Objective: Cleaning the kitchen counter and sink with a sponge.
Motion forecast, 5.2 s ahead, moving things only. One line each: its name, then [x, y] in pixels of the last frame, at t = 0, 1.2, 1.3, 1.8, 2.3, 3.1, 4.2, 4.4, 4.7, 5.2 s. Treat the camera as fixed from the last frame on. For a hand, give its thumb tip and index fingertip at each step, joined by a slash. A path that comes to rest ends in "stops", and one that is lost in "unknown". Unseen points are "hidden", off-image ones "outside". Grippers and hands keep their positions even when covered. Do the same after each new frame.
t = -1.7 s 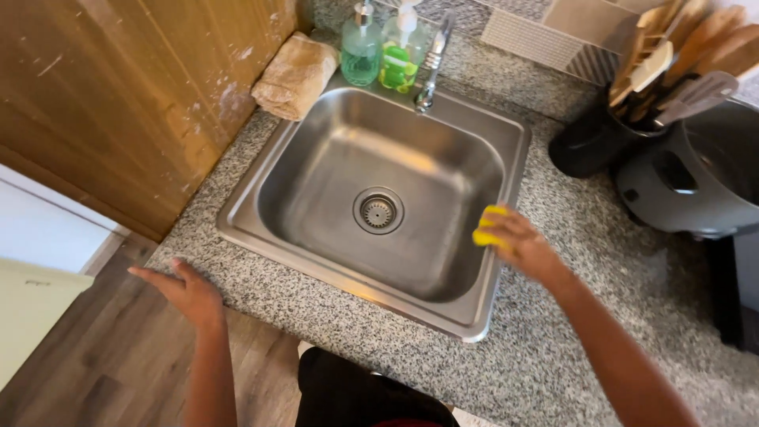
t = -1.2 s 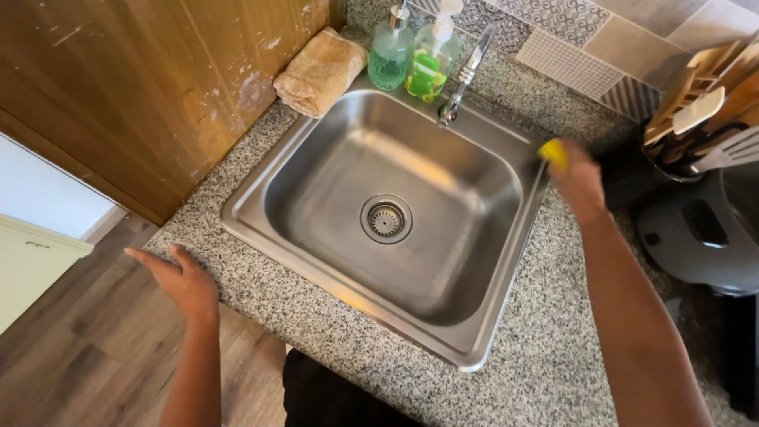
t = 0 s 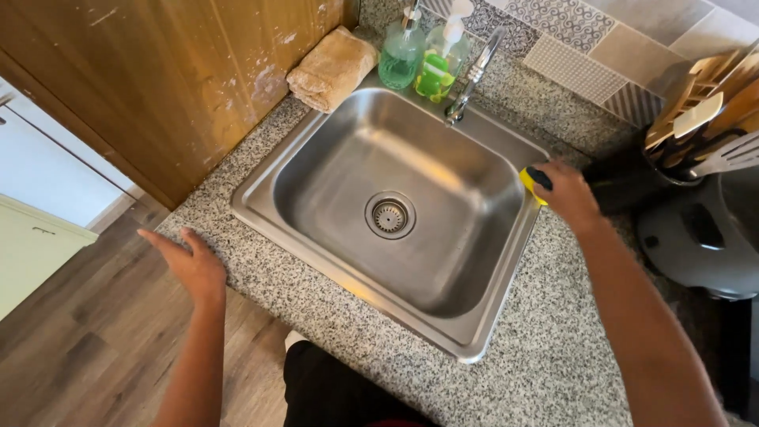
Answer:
yellow and green sponge: [535, 184] hidden hidden [464, 236] [443, 263] [507, 295] outside outside [521, 299] outside
right hand: [535, 184]/[537, 165] [458, 259]/[460, 263] [448, 289]/[448, 294] [468, 230]/[470, 222] [434, 274]/[449, 271] [527, 305]/[518, 290] outside outside [520, 305]/[535, 284] outside

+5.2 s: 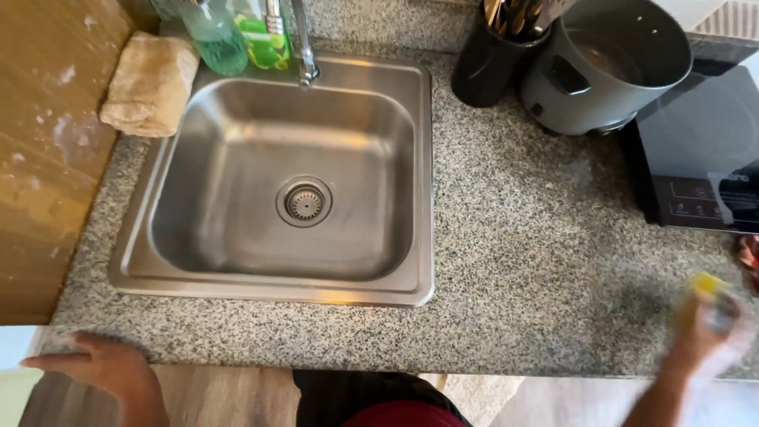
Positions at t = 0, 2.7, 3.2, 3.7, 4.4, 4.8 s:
yellow and green sponge: [709, 299] [477, 161] [563, 171] [399, 146] [635, 333] [436, 289]
right hand: [700, 291]/[713, 286] [471, 172]/[487, 148] [546, 174]/[581, 164] [398, 157]/[396, 128] [617, 332]/[657, 313] [427, 305]/[426, 267]

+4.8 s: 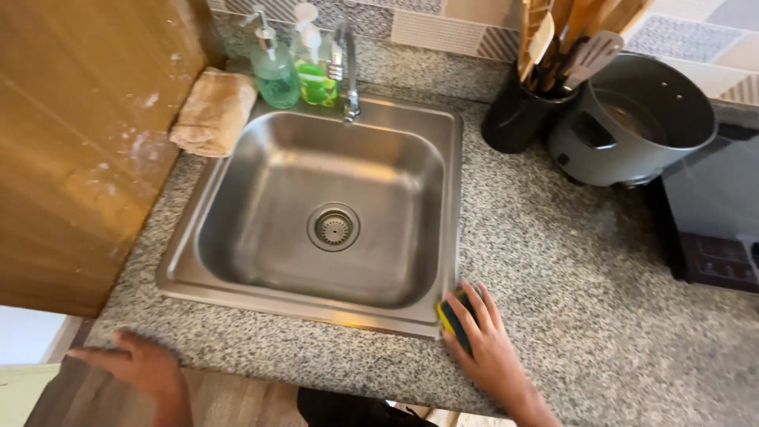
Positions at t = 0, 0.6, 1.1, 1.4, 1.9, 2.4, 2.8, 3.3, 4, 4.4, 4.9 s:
yellow and green sponge: [455, 319] [440, 192] [440, 142] [442, 124] [381, 140] [371, 230] [354, 292] [358, 226] [364, 194] [348, 164] [357, 140]
left hand: [116, 335]/[75, 354] [111, 335]/[68, 354] [110, 332]/[66, 353] [111, 333]/[66, 351] [108, 336]/[65, 353] [105, 338]/[60, 354] [107, 341]/[61, 354] [102, 343]/[62, 362] [107, 338]/[65, 355] stops
right hand: [445, 334]/[447, 297] [438, 200]/[440, 171] [437, 148]/[442, 125] [438, 130]/[451, 108] [375, 154]/[373, 120] [374, 227]/[369, 224] [328, 289]/[328, 287] [369, 199]/[347, 204] [350, 186]/[360, 200] [334, 152]/[345, 173] [352, 118]/[363, 132]

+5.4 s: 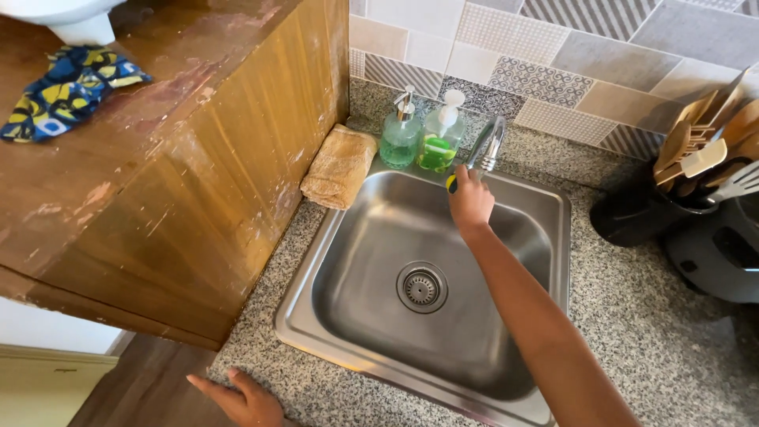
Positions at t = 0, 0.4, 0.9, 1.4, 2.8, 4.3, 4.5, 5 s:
yellow and green sponge: [454, 183] [442, 219] [442, 236] [437, 245] [447, 233] [444, 226] [461, 238] [467, 273]
left hand: [227, 369]/[189, 378] [234, 370]/[189, 378] [424, 250]/[404, 237] [445, 232]/[439, 235] [438, 235]/[441, 236] [420, 228]/[440, 231] [448, 194]/[443, 189] [466, 188]/[467, 172]
right hand: [460, 190]/[460, 177] [429, 216]/[440, 211] [433, 216]/[440, 209] [448, 232]/[451, 226] [437, 238]/[450, 224] [435, 230]/[442, 212] [451, 240]/[459, 228] [478, 252]/[465, 261]

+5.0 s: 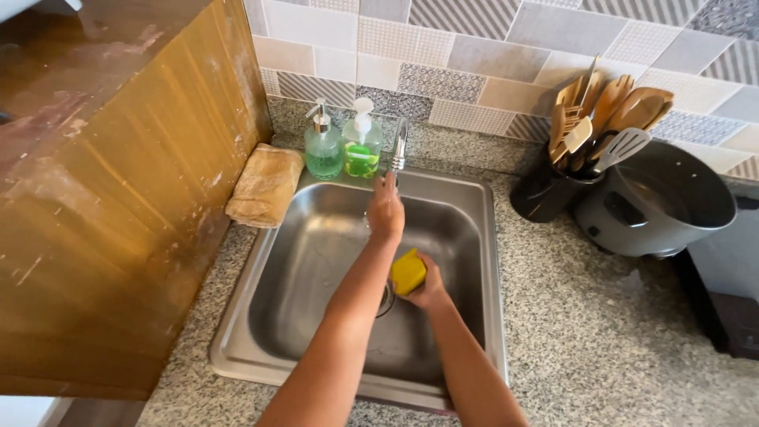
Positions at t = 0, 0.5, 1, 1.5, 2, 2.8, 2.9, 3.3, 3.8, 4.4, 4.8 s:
yellow and green sponge: [408, 272] [403, 259] [388, 266] [405, 268] [491, 217] [407, 190] [409, 190] [446, 223] [384, 235] [313, 248] [318, 297]
left hand: [394, 191]/[392, 175] [380, 247]/[384, 254] [380, 257]/[390, 267] [388, 257]/[395, 268] [325, 280]/[326, 265] [237, 362]/[238, 345] [238, 362]/[236, 345] [240, 363]/[237, 347] [237, 366]/[236, 350] [240, 366]/[242, 352] [247, 372]/[255, 362]
right hand: [414, 250]/[405, 261] [396, 233]/[403, 247] [375, 260]/[377, 265] [398, 257]/[394, 274] [476, 210]/[504, 205] [411, 194]/[409, 176] [406, 193]/[410, 176] [442, 252]/[442, 228] [413, 240]/[433, 236] [314, 253]/[318, 249] [324, 299]/[324, 283]

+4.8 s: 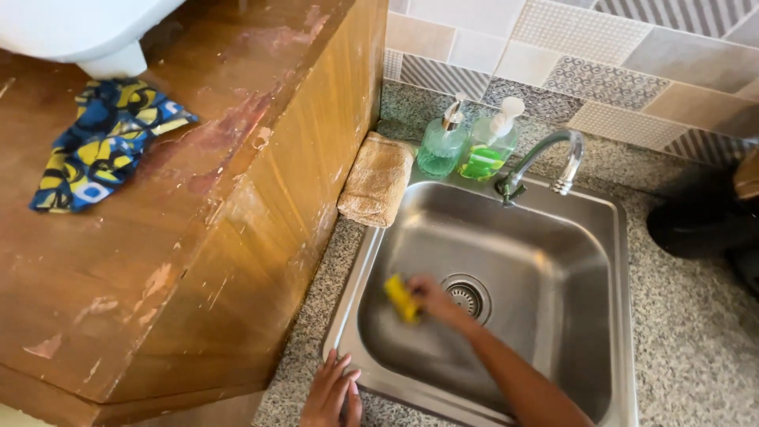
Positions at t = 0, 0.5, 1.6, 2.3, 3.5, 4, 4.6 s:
yellow and green sponge: [402, 298] [541, 233] [369, 318] [471, 228] [385, 347] outside [340, 348]
left hand: [355, 385]/[361, 373] [358, 393]/[358, 375] [351, 385]/[358, 374] [352, 385]/[359, 378] [351, 381]/[352, 368] [327, 388]/[328, 367] [331, 389]/[330, 370]
right hand: [409, 300]/[409, 284] [536, 235]/[551, 243] [372, 329]/[363, 311] [459, 225]/[475, 231] [370, 347]/[357, 338] outside/[474, 410] [333, 356]/[338, 340]

